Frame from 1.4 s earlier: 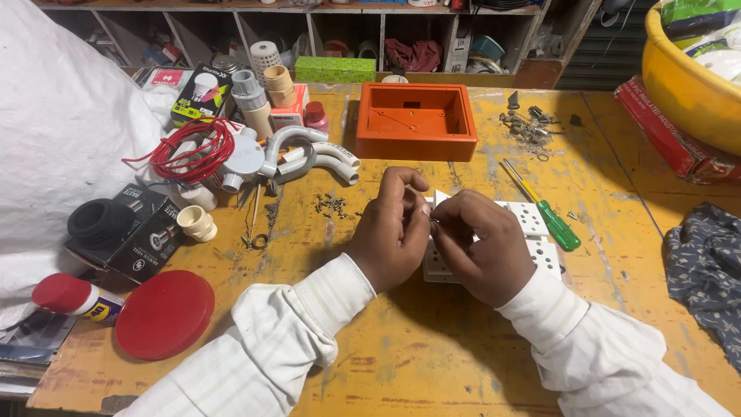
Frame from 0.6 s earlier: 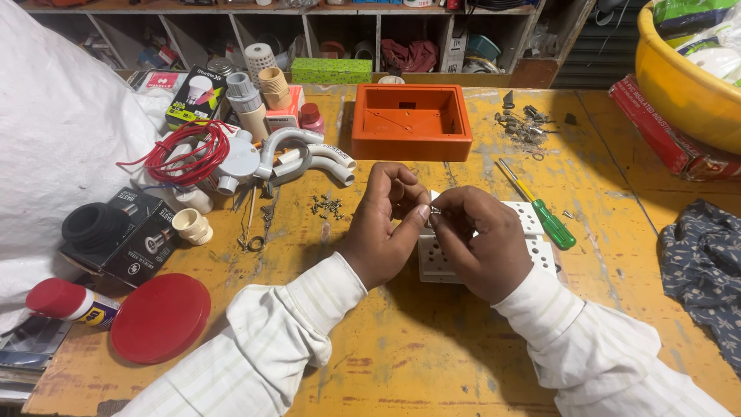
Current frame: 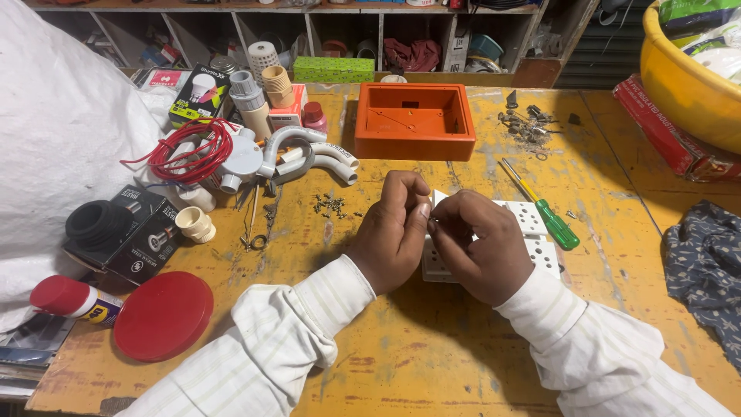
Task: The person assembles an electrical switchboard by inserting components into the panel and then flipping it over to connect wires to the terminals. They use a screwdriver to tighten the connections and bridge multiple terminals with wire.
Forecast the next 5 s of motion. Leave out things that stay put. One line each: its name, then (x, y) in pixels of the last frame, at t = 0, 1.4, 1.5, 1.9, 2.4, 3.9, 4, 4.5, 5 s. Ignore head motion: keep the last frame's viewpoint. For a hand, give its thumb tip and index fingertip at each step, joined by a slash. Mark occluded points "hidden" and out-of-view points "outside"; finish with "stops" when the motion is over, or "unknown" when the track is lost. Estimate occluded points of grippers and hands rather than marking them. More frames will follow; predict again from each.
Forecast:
white switchboard panel: (492, 241) (492, 241) (492, 241) (492, 241) (492, 241) (484, 233) (484, 232) (482, 224) (480, 217)
left hand: (424, 205)/(422, 190) (414, 187)/(407, 166) (361, 156)/(350, 131) (322, 183)/(326, 162) (328, 177)/(336, 149) (424, 217)/(427, 205) (425, 215)/(429, 201) (429, 217)/(433, 191) (415, 205)/(424, 183)
right hand: (437, 227)/(442, 220) (443, 225)/(446, 206) (449, 217)/(454, 199) (475, 187)/(484, 172) (530, 155)/(534, 155) (459, 229)/(452, 199) (457, 228)/(451, 197) (467, 221)/(458, 185) (508, 187)/(515, 156)

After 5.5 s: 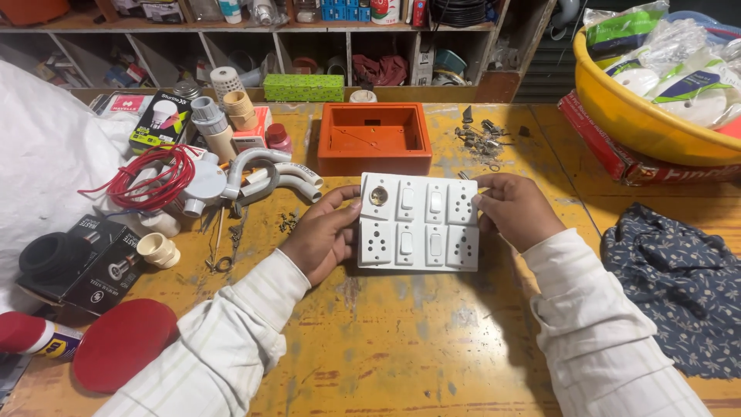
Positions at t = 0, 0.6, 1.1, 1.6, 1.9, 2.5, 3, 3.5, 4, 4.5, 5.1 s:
white switchboard panel: (419, 222) (420, 205) (427, 263) (424, 273) (422, 276) (423, 272) (418, 269) (418, 275) (411, 277) stops
green screwdriver handle: (503, 226) (503, 226) (503, 226) (503, 226) (503, 226) (503, 226) (503, 226) (501, 228) (516, 196) (426, 223) (457, 192)
yellow-sleeved screwdriver shaft: (470, 190) (470, 190) (470, 190) (470, 190) (470, 190) (470, 190) (470, 190) (468, 198) (465, 194) (375, 243) (293, 176)
white module with round brass socket: (379, 196) (373, 199) (376, 247) (379, 296) (379, 297) (381, 294) (377, 293) (379, 297) (373, 298) stops
left hand: (358, 208)/(367, 195) (361, 212)/(360, 189) (353, 277)/(358, 274) (348, 259)/(358, 251) (353, 234)/(353, 224) (373, 248)/(370, 238) (368, 248)/(366, 237) (362, 253)/(366, 223) (364, 255)/(368, 238) (389, 244)/(389, 221) (309, 175)/(315, 172)
right hand: (475, 200)/(469, 189) (486, 195)/(484, 183) (508, 282)/(488, 265) (493, 244)/(491, 244) (496, 201)/(500, 197) (507, 182)/(513, 182) (564, 167)/(568, 172) (506, 232)/(522, 225) (520, 188)/(538, 181) (464, 211)/(460, 205) (518, 184)/(519, 178)

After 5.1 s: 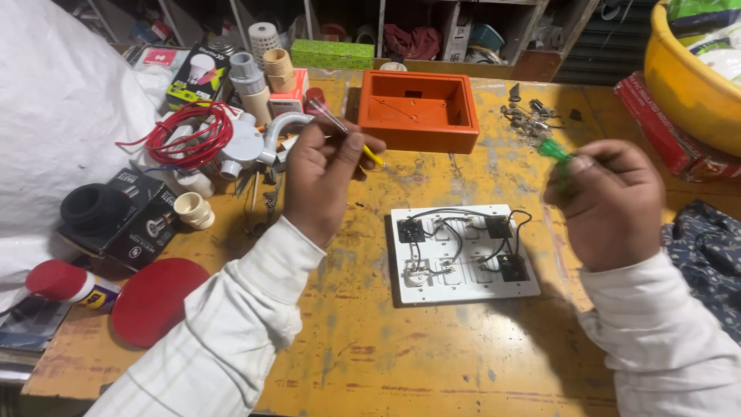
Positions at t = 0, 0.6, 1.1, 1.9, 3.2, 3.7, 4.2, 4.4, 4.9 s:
green screwdriver handle: (560, 158) (480, 205) (482, 205) (482, 206) (487, 204) (475, 212) (620, 153) (611, 158) (569, 181)
yellow-sleeved screwdriver shaft: (350, 133) (383, 159) (386, 163) (377, 154) (398, 169) (411, 188) (529, 150) (542, 218) (511, 232)
left hand: (356, 137)/(362, 135) (365, 150)/(368, 146) (367, 150)/(372, 148) (359, 145)/(362, 143) (383, 161)/(390, 162) (413, 191)/(416, 183) (441, 242)/(436, 198) (438, 304)/(444, 217) (437, 310)/(432, 215)
right hand: (581, 164)/(584, 158) (482, 219)/(483, 202) (482, 217)/(485, 200) (483, 217)/(484, 201) (478, 216)/(485, 200) (482, 214)/(474, 204) (629, 144)/(626, 135) (598, 155)/(652, 128) (548, 181)/(611, 155)

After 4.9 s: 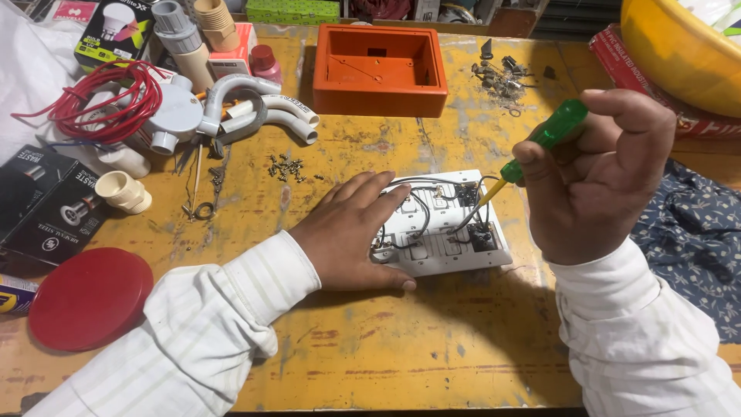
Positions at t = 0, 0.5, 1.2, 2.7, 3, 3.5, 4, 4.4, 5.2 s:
green screwdriver handle: (545, 140) (533, 146) (525, 152) (511, 158) (519, 155) (517, 154) (513, 155) (508, 150) (503, 148)
yellow-sleeved screwdriver shaft: (482, 203) (472, 205) (469, 209) (466, 213) (464, 211) stops
left hand: (408, 288)/(401, 186) (407, 292)/(402, 186) (406, 290)/(401, 187) (416, 290)/(445, 257) stops
right hand: (523, 143)/(593, 109) (527, 145)/(578, 117) (522, 155)/(564, 124) (495, 170)/(543, 129) (506, 164)/(555, 130) (502, 163)/(551, 127) (499, 163)/(547, 127) (492, 160)/(538, 124) (489, 158)/(531, 121)

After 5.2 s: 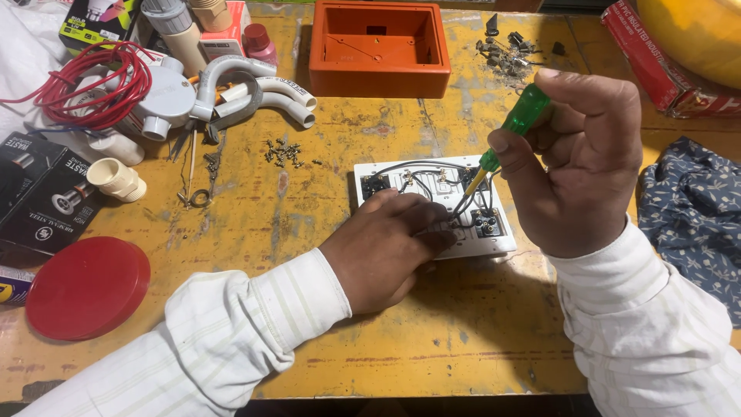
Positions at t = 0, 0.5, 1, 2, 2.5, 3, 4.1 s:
green screwdriver handle: (516, 125) (499, 129) (524, 120) (521, 121) (514, 119) (489, 136) (487, 133)
yellow-sleeved screwdriver shaft: (469, 192) (465, 194) (476, 188) (471, 189) (467, 186) (430, 197) (428, 198)
left hand: (414, 269)/(449, 240) (416, 266)/(454, 239) (424, 272)/(424, 223) (410, 270)/(416, 178) (409, 270)/(415, 176) (393, 262)/(409, 196) (409, 275)/(421, 199)
right hand: (500, 136)/(549, 93) (494, 145)/(520, 85) (499, 147)/(541, 72) (501, 139)/(550, 72) (506, 139)/(545, 75) (473, 156)/(525, 94) (473, 157)/(526, 96)

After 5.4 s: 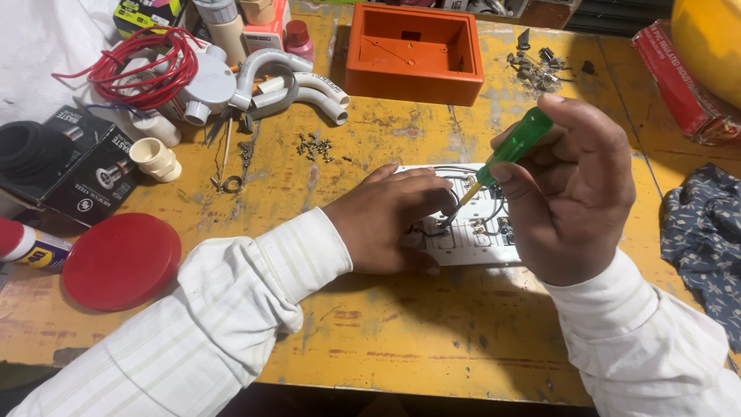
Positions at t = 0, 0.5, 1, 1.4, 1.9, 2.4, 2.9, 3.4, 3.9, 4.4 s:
green screwdriver handle: (515, 146) (509, 145) (505, 149) (518, 135) (529, 137) (536, 143) (432, 38) (407, 152) (420, 146) (420, 146)
yellow-sleeved screwdriver shaft: (462, 203) (461, 202) (461, 202) (468, 193) (472, 192) (475, 191) (371, 98) (358, 177) (352, 187) (346, 197)
left hand: (436, 274)/(450, 189) (433, 275)/(453, 193) (433, 274)/(452, 209) (457, 199)/(477, 186) (478, 205)/(458, 188) (465, 202)/(461, 191) (372, 113)/(369, 105) (359, 195)/(351, 173) (455, 227)/(451, 182) (458, 257)/(460, 205)
right hand: (498, 165)/(552, 102) (490, 168)/(550, 109) (507, 174)/(542, 109) (508, 154)/(539, 79) (472, 180)/(492, 141) (511, 171)/(518, 113) (582, 110)/(581, 109) (507, 204)/(501, 195) (504, 215)/(485, 206) (502, 218)/(486, 210)

